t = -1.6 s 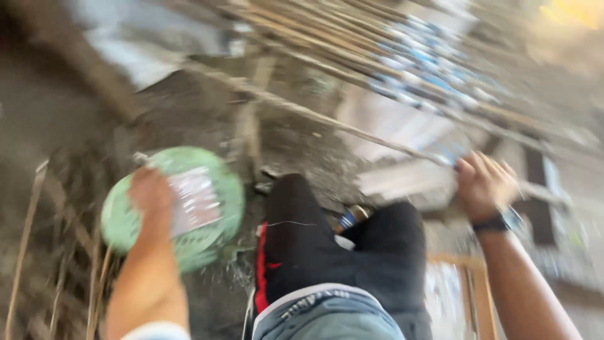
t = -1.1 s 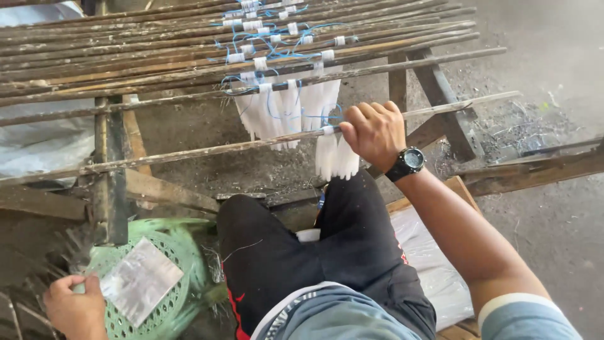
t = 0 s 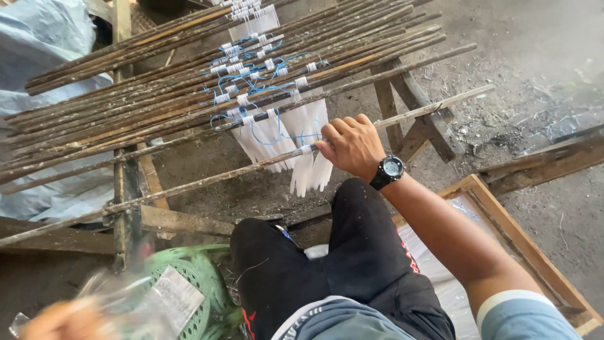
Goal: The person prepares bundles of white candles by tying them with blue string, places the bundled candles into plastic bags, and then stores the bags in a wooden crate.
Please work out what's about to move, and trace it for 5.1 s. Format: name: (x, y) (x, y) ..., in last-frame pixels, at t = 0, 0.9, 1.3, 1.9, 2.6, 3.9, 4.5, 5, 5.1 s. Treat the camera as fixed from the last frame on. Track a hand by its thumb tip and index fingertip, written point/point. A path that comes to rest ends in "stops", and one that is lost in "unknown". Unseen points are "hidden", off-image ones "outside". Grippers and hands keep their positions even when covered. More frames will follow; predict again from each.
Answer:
bundle of white candles with blue string: (311, 168) (307, 172) (307, 172) (307, 172) (307, 172) (307, 172) (314, 159) (298, 177) (300, 178)
clear plastic bag: (123, 300) (301, 221) (302, 259) (296, 262) (282, 243) (322, 220) (337, 216) (327, 208) (330, 210)
left hand: (111, 288)/(113, 282) (317, 273)/(294, 245) (277, 244)/(282, 247) (263, 243)/(225, 209) (210, 226)/(218, 234) (307, 218)/(301, 215) (321, 161)/(312, 159) (298, 201)/(303, 179) (300, 202)/(300, 177)
right hand: (316, 141)/(329, 135) (327, 207)/(321, 193) (319, 269)/(314, 196) (330, 238)/(316, 234) (342, 221)/(342, 226) (343, 213)/(341, 210) (352, 208)/(350, 208) (343, 195)/(341, 197) (345, 196)/(344, 198)

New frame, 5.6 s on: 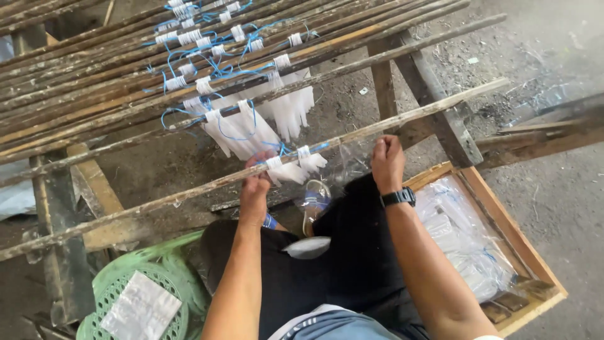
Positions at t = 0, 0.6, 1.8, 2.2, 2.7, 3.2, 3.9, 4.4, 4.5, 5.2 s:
bundle of white candles with blue string: (295, 167) (306, 165) (299, 180) (289, 180) stops
clear plastic bag: (351, 165) (333, 163) (316, 190) hidden hidden hidden hidden (298, 195) (303, 192) hidden
left hand: (270, 181)/(264, 152) (322, 189)/(310, 144) (275, 168)/(296, 156) (292, 167)/(297, 168) (290, 167)/(293, 171) (287, 173)/(289, 172) (277, 178)/(282, 174) (271, 195)/(272, 193) (273, 196)/(274, 193) (278, 171)/(276, 166)
right hand: (381, 141)/(379, 141) (345, 139)/(347, 131) (322, 164)/(321, 166) (304, 165)/(307, 165) (297, 157)/(300, 156) (296, 160)/(298, 157) (304, 158)/(304, 155) (311, 164)/(311, 160) (315, 166)/(314, 162) (297, 156)/(296, 151)

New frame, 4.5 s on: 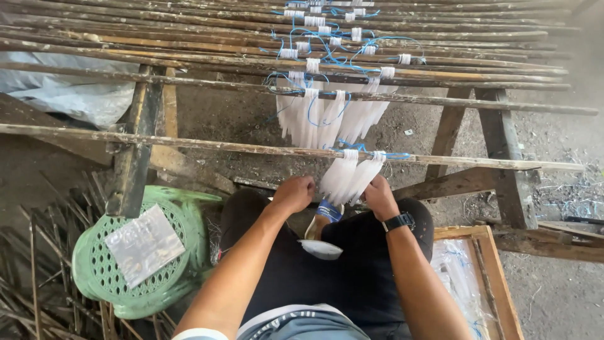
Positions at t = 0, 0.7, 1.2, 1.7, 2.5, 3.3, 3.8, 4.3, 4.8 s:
clear plastic bag: (338, 198) hidden hidden (339, 201) (336, 201) (334, 202) (339, 196) (352, 179) (359, 172)
left hand: (314, 191)/(313, 188) (329, 170)/(326, 165) (321, 178)/(320, 178) (323, 181)/(318, 179) (319, 190)/(318, 182) (318, 196)/(318, 184) (324, 183)/(323, 181) (324, 161)/(324, 173) (341, 146)/(343, 147)
right hand: (357, 179)/(355, 176) (345, 164)/(344, 160) (343, 172)/(341, 167) (350, 188)/(352, 182) (354, 195)/(357, 196) (348, 202)/(351, 199) (354, 195)/(355, 191) (367, 162)/(367, 164) (366, 158)/(365, 158)

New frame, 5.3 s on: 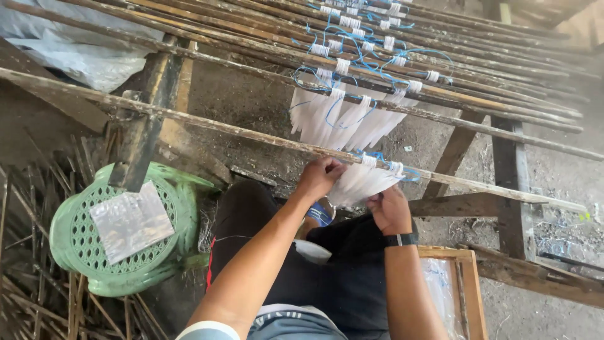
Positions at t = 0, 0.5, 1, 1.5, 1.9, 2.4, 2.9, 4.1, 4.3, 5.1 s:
long wooden stick: (293, 144) (293, 144) (293, 144) (278, 151) (270, 140) (260, 229) (123, 202) hidden hidden hidden
bundle of white candles with blue string: (362, 183) (362, 183) (373, 193) (346, 187) (342, 197) (370, 246) (441, 276) outside (521, 331) (396, 310)
clear plastic bag: (359, 191) (356, 195) (380, 205) (350, 199) (348, 217) (382, 302) (464, 322) outside outside (439, 335)
left hand: (346, 167)/(342, 169) (338, 187)/(336, 188) (363, 185)/(363, 202) (330, 178)/(329, 152) (330, 171)/(321, 157) (366, 336)/(335, 293) (189, 260)/(145, 254) (133, 276)/(126, 254) (286, 336)/(291, 283) outside/(417, 329)
right hand: (376, 182)/(375, 178) (384, 185)/(384, 189) (399, 203)/(409, 184) (337, 189)/(354, 167) (341, 188)/(350, 172) (383, 265)/(395, 234) (509, 270)/(501, 246) outside outside outside/(447, 327)

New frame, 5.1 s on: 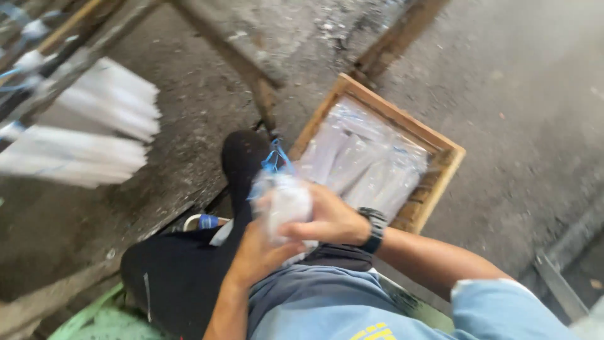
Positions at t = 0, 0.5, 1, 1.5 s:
bundle of white candles with blue string: (286, 208) (278, 254) (381, 144) (352, 171)
clear plastic bag: (286, 208) (278, 254) (381, 144) (352, 171)
left hand: (302, 248)/(293, 211) (294, 253)/(274, 209) (252, 233)/(243, 219) (252, 225)/(246, 216)
right hand: (282, 232)/(266, 207) (303, 230)/(280, 221) (394, 116)/(387, 121) (364, 146)/(365, 147)

